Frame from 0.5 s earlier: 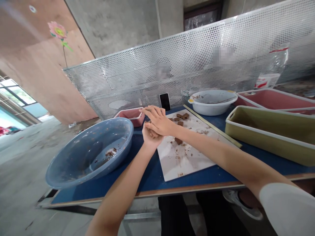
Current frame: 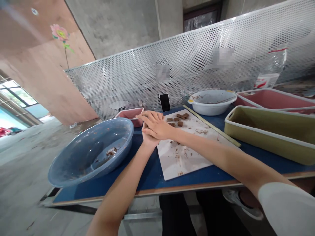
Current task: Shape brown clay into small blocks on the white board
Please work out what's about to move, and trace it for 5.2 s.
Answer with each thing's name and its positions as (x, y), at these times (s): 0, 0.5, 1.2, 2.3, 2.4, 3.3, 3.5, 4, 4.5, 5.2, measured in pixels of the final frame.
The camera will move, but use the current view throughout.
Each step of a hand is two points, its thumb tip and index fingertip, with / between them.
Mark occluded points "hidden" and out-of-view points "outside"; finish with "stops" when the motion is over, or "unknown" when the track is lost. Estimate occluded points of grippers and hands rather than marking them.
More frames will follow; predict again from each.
large rough brown clay lump: (152, 133) (152, 133) (152, 129) (154, 125) (150, 126) stops
right hand: (141, 129)/(135, 116) (144, 125)/(140, 113) (149, 117)/(150, 115) (165, 139)/(165, 138) (169, 132)/(168, 132) (186, 142)/(180, 142) (187, 142)/(180, 143) (186, 143)/(180, 144) (186, 142)/(180, 143) (184, 140)/(179, 141)

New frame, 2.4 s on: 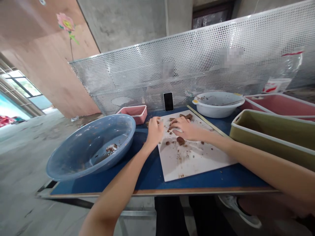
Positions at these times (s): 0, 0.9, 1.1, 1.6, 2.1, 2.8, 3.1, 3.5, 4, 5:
left hand: (161, 122)/(160, 120) (180, 151)/(181, 150) (180, 151)/(181, 150) (179, 150)/(180, 149) (177, 149)/(177, 150) (177, 149)/(176, 149) (177, 148)/(176, 150) (176, 146)/(175, 150) (172, 143)/(171, 147) (165, 134)/(172, 139)
right hand: (172, 132)/(170, 132) (189, 143)/(183, 144) (189, 143)/(183, 144) (189, 145)/(183, 145) (188, 143)/(182, 144) (187, 142)/(182, 142) (186, 142)/(182, 143) (186, 141)/(183, 142) (186, 141)/(183, 142) (186, 136)/(185, 141)

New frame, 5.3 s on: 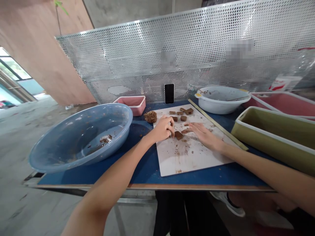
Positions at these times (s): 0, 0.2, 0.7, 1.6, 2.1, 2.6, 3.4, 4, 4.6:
small brown clay piece: (171, 133) (170, 133) (171, 132) (171, 132) (171, 132) (169, 131) (169, 128) (169, 128) (166, 130)
left hand: (167, 131)/(175, 138) (166, 130)/(174, 136) (166, 131)/(174, 137) (167, 131)/(174, 137) (166, 131)/(174, 137) (164, 130)/(170, 135) (162, 126)/(171, 131) (163, 127)/(171, 131) (172, 139)/(168, 134)
right hand: (189, 124)/(182, 132) (188, 124)/(181, 131) (186, 125)/(182, 129) (185, 126)/(181, 132) (186, 126)/(183, 135) (186, 126)/(183, 135) (182, 137)/(176, 135) (181, 138)/(175, 133) (184, 133)/(180, 128)

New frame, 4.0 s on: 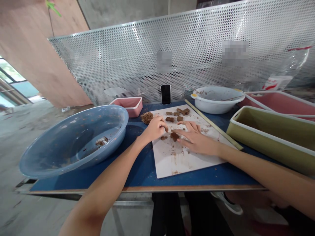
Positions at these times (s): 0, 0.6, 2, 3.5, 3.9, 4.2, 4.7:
small brown clay piece: (166, 129) (162, 131) (158, 122) (173, 71) (158, 79) (150, 84) (142, 89)
left hand: (159, 128)/(168, 132) (168, 140)/(165, 135) (161, 106)/(157, 122) (166, 63)/(180, 54) (161, 55)/(170, 50) unknown
right hand: (177, 139)/(172, 134) (180, 133)/(176, 128) (182, 128)/(179, 126) (183, 44)/(167, 29) (165, 58)/(149, 39) (162, 63)/(153, 44) (154, 90)/(153, 87)

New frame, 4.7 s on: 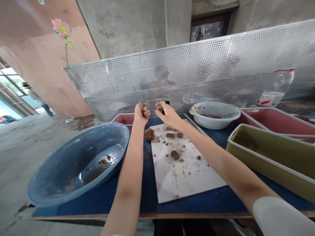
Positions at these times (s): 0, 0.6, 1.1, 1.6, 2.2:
small brown clay piece: (144, 109) (150, 120) (149, 121) (149, 121) hidden
left hand: (141, 103)/(144, 104) (150, 113)/(153, 114) stops
right hand: (155, 112)/(155, 109) (152, 136)/(156, 135) (151, 139)/(153, 135) (152, 139)/(153, 136) (152, 139)/(153, 138)

